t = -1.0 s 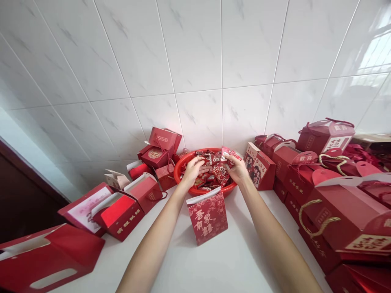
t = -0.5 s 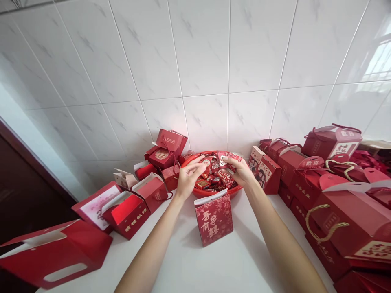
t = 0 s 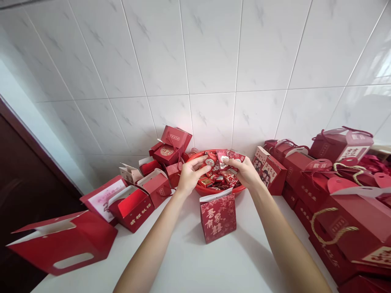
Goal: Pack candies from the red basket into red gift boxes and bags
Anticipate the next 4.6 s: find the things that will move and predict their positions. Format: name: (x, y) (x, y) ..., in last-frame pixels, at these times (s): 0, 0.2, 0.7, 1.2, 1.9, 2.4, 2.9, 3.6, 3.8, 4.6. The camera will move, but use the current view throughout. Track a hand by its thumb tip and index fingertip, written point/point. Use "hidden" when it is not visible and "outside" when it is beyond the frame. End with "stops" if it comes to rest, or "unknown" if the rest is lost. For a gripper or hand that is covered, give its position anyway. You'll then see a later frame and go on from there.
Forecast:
small red floral gift box with gold characters: (218, 216) (218, 216) (218, 216) (224, 214) (222, 213) (223, 214) (223, 213) (223, 214) (222, 213) (216, 194)
bunch of red candy packets: (230, 158) (228, 159) (243, 154) (243, 160) (232, 174) (228, 182) (227, 177) hidden hidden hidden
red candy packet with round emblem: (210, 161) (211, 163) (225, 162) (227, 172) (221, 186) hidden hidden hidden hidden hidden
left hand: (213, 166)/(210, 158) (216, 167)/(215, 162) (214, 193)/(213, 194) (211, 198)/(218, 195) (217, 208)/(222, 186) (217, 208)/(221, 189) (216, 209)/(221, 187) (216, 210)/(222, 189) (216, 205)/(221, 188) (205, 175)/(206, 166)
right hand: (222, 160)/(223, 158) (220, 162)/(221, 159) (233, 158)/(235, 154) (237, 168)/(238, 159) (227, 179)/(224, 170) (225, 188)/(221, 184) (219, 186)/(219, 180) (217, 187)/(219, 187) (223, 181)/(223, 179) (226, 177)/(223, 176)

